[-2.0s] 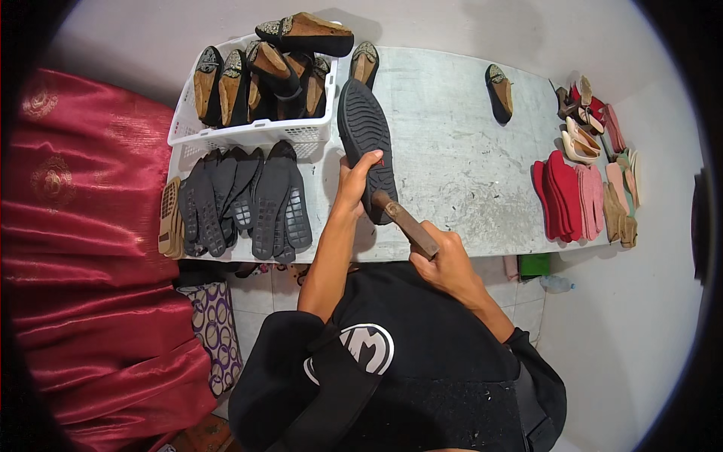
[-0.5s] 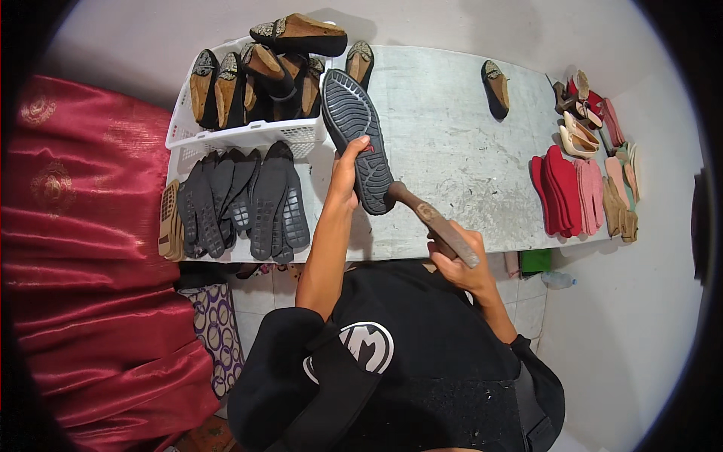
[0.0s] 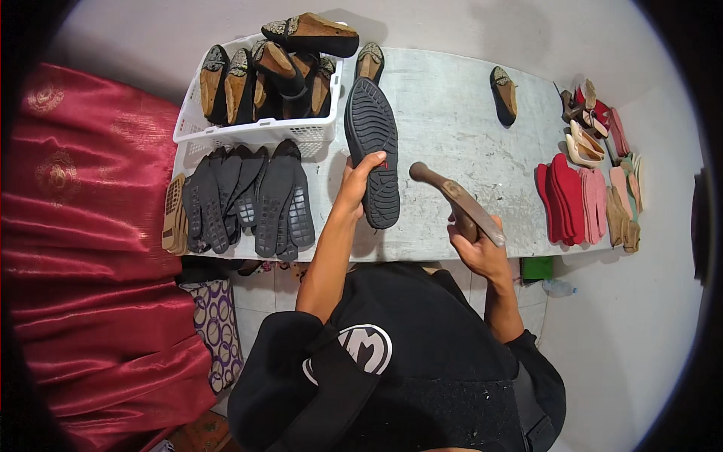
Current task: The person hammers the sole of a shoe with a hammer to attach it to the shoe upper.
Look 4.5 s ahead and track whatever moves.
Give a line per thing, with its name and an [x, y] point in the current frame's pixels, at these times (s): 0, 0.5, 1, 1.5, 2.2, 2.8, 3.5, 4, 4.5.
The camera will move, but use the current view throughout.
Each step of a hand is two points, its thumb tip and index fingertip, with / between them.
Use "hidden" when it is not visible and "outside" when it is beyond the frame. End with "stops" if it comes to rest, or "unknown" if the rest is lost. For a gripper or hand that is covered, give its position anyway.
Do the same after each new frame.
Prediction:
claw hammer with wooden handle: [464, 219] [473, 217] [491, 217] [493, 215] [483, 197] [496, 184] [470, 197] [461, 206] [459, 209]
black loafer with silver patterned toe: [374, 153] [379, 154] [403, 147] [422, 163] [417, 178] [423, 188] [418, 193] [409, 189] [407, 188]
left hand: [380, 154]/[383, 154] [386, 156]/[390, 155] [409, 154]/[411, 150] [426, 169]/[428, 164] [422, 188]/[426, 185] [426, 198]/[429, 195] [423, 199]/[424, 199] [412, 195]/[418, 194] [407, 194]/[414, 194]
right hand: [455, 231]/[454, 218] [459, 228]/[463, 221] [469, 232]/[473, 224] [477, 227]/[477, 215] [468, 211]/[472, 198] [479, 198]/[484, 188] [454, 210]/[459, 201] [447, 223]/[451, 212] [443, 227]/[445, 214]

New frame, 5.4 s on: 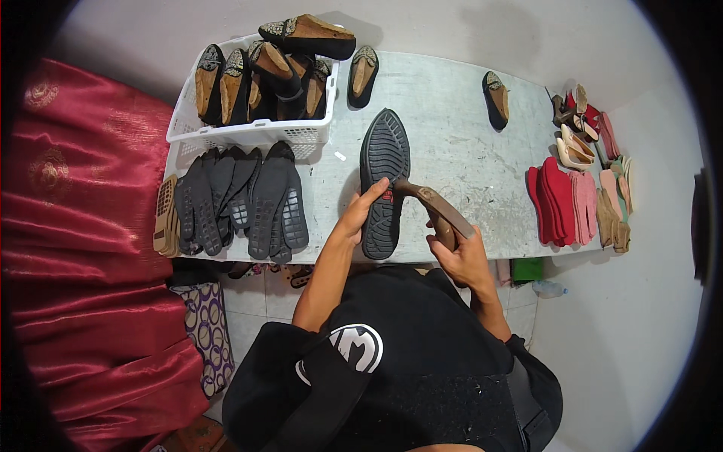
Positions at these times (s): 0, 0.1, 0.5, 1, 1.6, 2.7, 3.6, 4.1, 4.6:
claw hammer with wooden handle: [441, 224] [442, 229] [430, 239] [425, 260] [434, 252] [451, 204] [449, 205] [457, 207] [448, 196]
black loafer with silver patterned toe: [384, 184] [382, 182] [378, 179] [371, 166] [376, 164] [385, 181] [398, 204] [372, 209] [386, 216]
left hand: [386, 179]/[394, 187] [383, 179]/[394, 187] [379, 177]/[387, 181] [373, 161]/[382, 166] [379, 162]/[387, 165] [386, 181]/[394, 184] [402, 209]/[405, 206] [376, 210]/[381, 214] [390, 216]/[393, 219]
right hand: [433, 238]/[433, 223] [434, 242]/[435, 230] [425, 253]/[424, 241] [424, 273]/[417, 254] [436, 266]/[428, 250] [440, 222]/[439, 207] [437, 220]/[440, 209] [457, 212]/[450, 207] [449, 207]/[453, 195]

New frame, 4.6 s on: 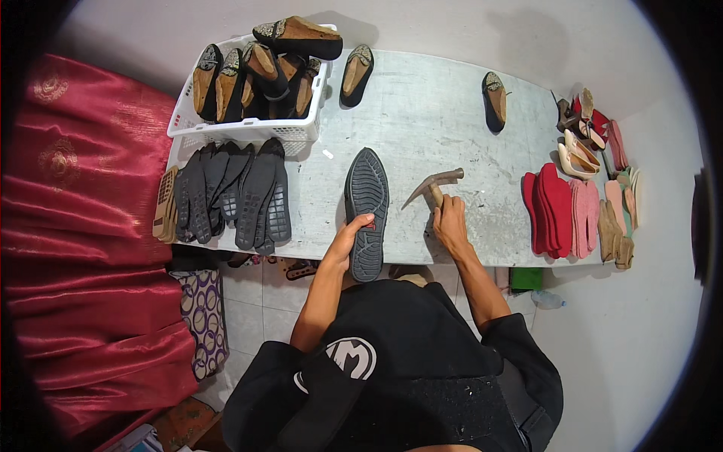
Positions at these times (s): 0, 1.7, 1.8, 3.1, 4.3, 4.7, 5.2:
black loafer with silver patterned toe: [367, 215] [361, 125] [356, 123] [229, 90] [236, 74] [229, 78] [230, 72]
left hand: [370, 215]/[375, 218] [379, 130]/[381, 131] [375, 128]/[377, 128] [203, 52]/[219, 54] [231, 36]/[231, 48] [229, 41]/[223, 49] [219, 53]/[217, 53]
right hand: [438, 210]/[443, 198] [386, 196]/[389, 153] [384, 191]/[386, 149] [260, 117]/[266, 109] [251, 92]/[254, 106] stops

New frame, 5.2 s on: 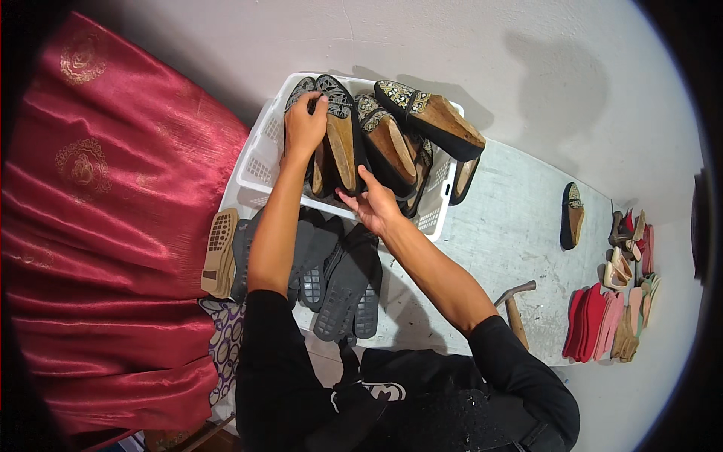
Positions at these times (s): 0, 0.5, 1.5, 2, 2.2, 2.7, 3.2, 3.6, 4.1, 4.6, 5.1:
black loafer with gold patterned toe: [572, 216] [572, 216] [572, 216] [573, 216] [573, 216] [568, 232] [476, 302] [410, 324] [415, 320] [443, 328] [434, 326]
left hand: [322, 98]/[316, 94] [347, 259]/[341, 248] [486, 306]/[486, 303] [482, 305]/[480, 301] [480, 305]/[479, 302] [476, 308]/[474, 305] [459, 306]/[453, 284] [417, 313]/[415, 286] [437, 314]/[423, 288] [440, 325]/[424, 284] [352, 295]/[334, 277]
right hand: [359, 165]/[346, 177] [384, 221]/[377, 206] [555, 249]/[565, 245] [557, 225]/[568, 224] [563, 223]/[570, 221] [568, 242]/[564, 237] [501, 303]/[483, 299] [451, 312]/[428, 313] [432, 332]/[419, 319] [456, 337]/[425, 327] [445, 337]/[413, 322]

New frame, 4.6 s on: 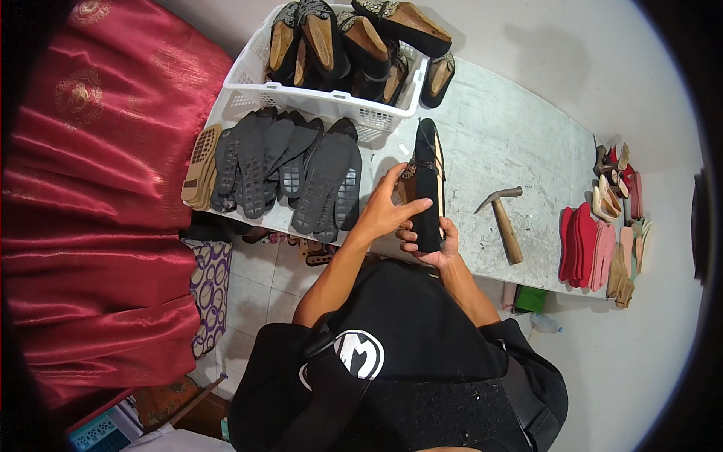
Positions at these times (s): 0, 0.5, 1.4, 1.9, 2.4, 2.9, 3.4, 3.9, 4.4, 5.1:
black loafer with gold patterned toe: [427, 185] [418, 183] [410, 186] [411, 188] [413, 188] [424, 191] [421, 205] [421, 204] [420, 202] [438, 192]
black rubber sole with red logo: [325, 179] [325, 179] [326, 173] [309, 165] [373, 180] [393, 184] [407, 201] [411, 200] [414, 196] [429, 186]
left hand: [425, 202]/[405, 167] [333, 190]/[314, 171] [334, 188]/[308, 167] [306, 169]/[314, 160] [361, 150]/[378, 155] [388, 160]/[401, 162] [417, 178]/[418, 185] [416, 178]/[405, 176] [413, 179]/[392, 165] [413, 169]/[399, 161]
right hand: [444, 218]/[409, 210] [431, 216]/[396, 208] [420, 220]/[395, 213] [418, 223]/[396, 215] [417, 224]/[401, 222] [420, 228]/[410, 226] [417, 237]/[405, 230] [417, 240]/[405, 233] [413, 230]/[401, 226] [429, 224]/[416, 216]

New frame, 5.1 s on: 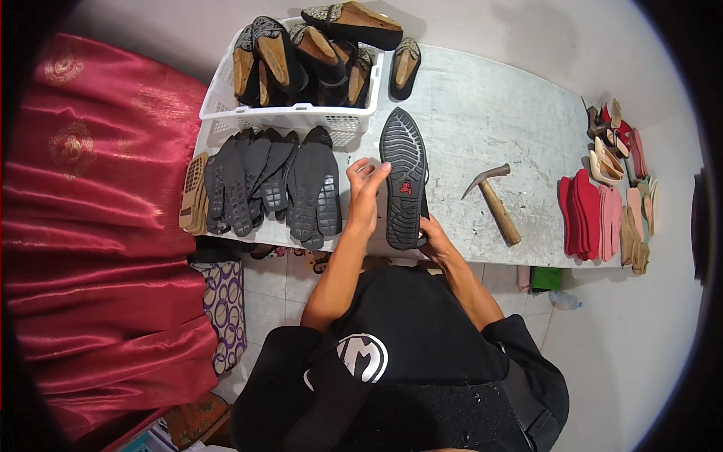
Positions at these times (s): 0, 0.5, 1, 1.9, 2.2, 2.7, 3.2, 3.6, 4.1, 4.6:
claw hammer with wooden handle: [494, 201] [494, 201] [494, 201] [494, 201] [494, 201] [494, 201] [494, 201] [481, 196] [529, 195] [523, 228]
black loafer with gold patterned toe: [411, 184] [450, 179] [496, 172] [512, 176] [500, 183] [506, 176] [485, 174] [459, 183] [457, 180] [476, 183]
black rubber sole with red logo: [403, 180] [445, 175] [495, 168] [514, 173] [501, 183] [507, 174] [486, 172] [460, 181] [459, 178] [478, 181]
left hand: [383, 166]/[372, 160] [446, 143]/[464, 148] [489, 138]/[494, 144] [493, 134]/[504, 138] [489, 142]/[503, 145] [520, 202]/[513, 193] [501, 196]/[500, 191] [475, 209]/[469, 201] [473, 210]/[467, 197] [488, 214]/[481, 197]
right hand: [410, 218]/[398, 211] [454, 221]/[440, 204] [496, 216]/[525, 187] [521, 224]/[538, 191] [509, 224]/[503, 197] [510, 210]/[498, 194] [507, 206]/[497, 199] [485, 218]/[494, 205] [518, 216]/[519, 209] [518, 242]/[517, 231]

